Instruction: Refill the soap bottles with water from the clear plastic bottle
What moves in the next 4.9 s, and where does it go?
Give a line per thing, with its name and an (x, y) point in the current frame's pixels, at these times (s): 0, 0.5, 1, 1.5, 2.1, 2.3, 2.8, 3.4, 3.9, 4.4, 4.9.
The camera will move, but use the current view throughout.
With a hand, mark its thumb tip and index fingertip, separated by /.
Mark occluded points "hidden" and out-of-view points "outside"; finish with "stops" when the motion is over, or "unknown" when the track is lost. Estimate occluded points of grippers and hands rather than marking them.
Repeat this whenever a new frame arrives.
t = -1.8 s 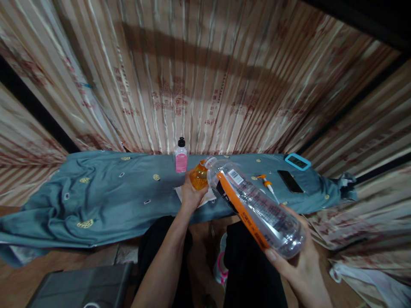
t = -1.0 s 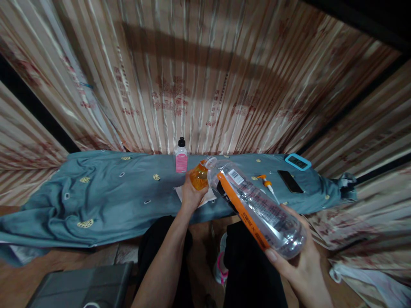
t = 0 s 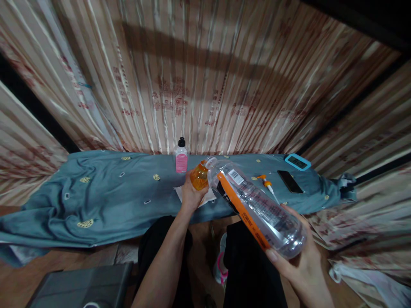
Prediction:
left hand: (207, 186)/(197, 171) (208, 186)/(197, 171) (208, 186)/(197, 171) (209, 186)/(196, 171) (191, 175)/(196, 172) (190, 174)/(195, 173) stops

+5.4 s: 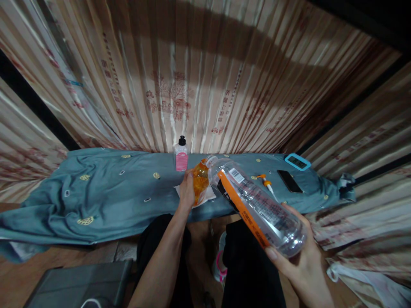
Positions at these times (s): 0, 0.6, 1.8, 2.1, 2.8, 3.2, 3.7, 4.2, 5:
large clear plastic bottle with orange label: (257, 207) (257, 207) (257, 207) (257, 207) (257, 207) (257, 207) (257, 207) (256, 206) (249, 203)
right hand: (264, 239)/(284, 208) (264, 239)/(283, 207) (263, 238)/(284, 207) (263, 237)/(283, 206) (263, 240)/(283, 208) (263, 239)/(283, 207) (264, 239)/(283, 208) (263, 240)/(279, 210) (262, 239)/(267, 212)

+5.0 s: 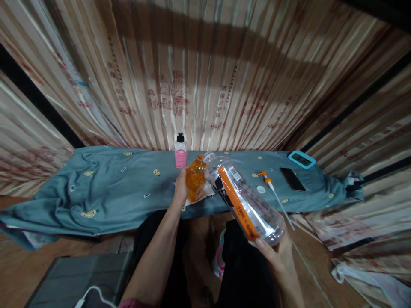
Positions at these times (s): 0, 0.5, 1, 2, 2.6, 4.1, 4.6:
large clear plastic bottle with orange label: (244, 199) (243, 200) (238, 198) (225, 199) (198, 208) hidden hidden
right hand: (254, 234)/(262, 209) (253, 234)/(261, 208) (256, 229)/(248, 209) (248, 222)/(229, 214) (215, 227)/(205, 229) (252, 215)/(246, 209) (269, 188)/(274, 185)

